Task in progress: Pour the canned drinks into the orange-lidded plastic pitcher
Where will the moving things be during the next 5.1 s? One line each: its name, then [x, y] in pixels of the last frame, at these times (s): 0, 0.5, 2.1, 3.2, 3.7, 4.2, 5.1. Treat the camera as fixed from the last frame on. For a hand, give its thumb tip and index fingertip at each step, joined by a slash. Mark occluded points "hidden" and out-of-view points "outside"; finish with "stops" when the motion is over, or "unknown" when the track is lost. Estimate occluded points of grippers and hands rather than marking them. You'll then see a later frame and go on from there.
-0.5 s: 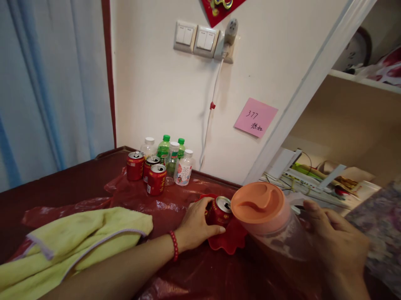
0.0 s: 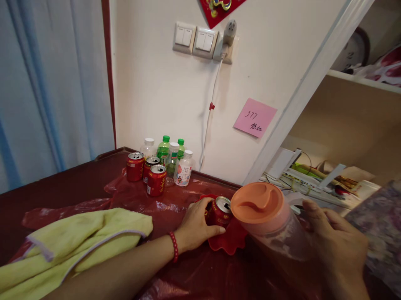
orange-lidded plastic pitcher: [275, 231] [275, 231] [274, 219] hidden [318, 224] stops
red drink can: [219, 212] [218, 213] [214, 208] [215, 207] [215, 210] [214, 203] [238, 220]
left hand: [223, 232]/[218, 202] [223, 232]/[217, 203] [217, 217]/[211, 195] [218, 216]/[212, 193] [203, 189]/[198, 185] [194, 184]/[192, 183] [195, 184]/[193, 183]
right hand: [304, 199]/[305, 218] [304, 199]/[306, 217] [331, 208]/[317, 221] unknown

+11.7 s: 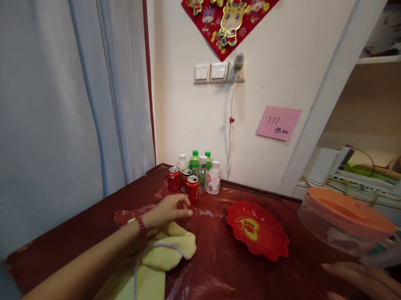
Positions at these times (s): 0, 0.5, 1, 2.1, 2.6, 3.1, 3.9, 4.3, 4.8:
orange-lidded plastic pitcher: [341, 229] [341, 229] [341, 229] [341, 229] [334, 222] [328, 222] [338, 213] [326, 213] [319, 215]
red drink can: [192, 188] [193, 187] [210, 184] [251, 209] [249, 208] [249, 208] [247, 204] [250, 204] [251, 207]
left hand: [191, 213]/[189, 208] [198, 189]/[192, 176] [214, 186]/[205, 171] [251, 215]/[246, 193] [250, 216]/[245, 196] [249, 215]/[244, 195] [247, 213]/[241, 194] [251, 214]/[244, 192] [252, 218]/[247, 195]

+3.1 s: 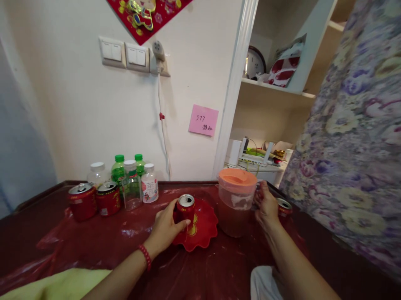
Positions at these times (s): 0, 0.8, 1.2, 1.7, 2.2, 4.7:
orange-lidded plastic pitcher: [236, 202] [236, 197] [229, 201] [225, 204] [223, 207] [217, 216]
left hand: [187, 219]/[182, 199] [185, 217]/[179, 198] [187, 217]/[180, 196] [188, 221]/[183, 198] [189, 225]/[186, 202] [195, 231]/[188, 204]
right hand: [263, 181]/[260, 194] [263, 170]/[266, 187] [256, 171]/[262, 189] [247, 173]/[254, 190] [241, 175]/[249, 192] [236, 180]/[244, 185]

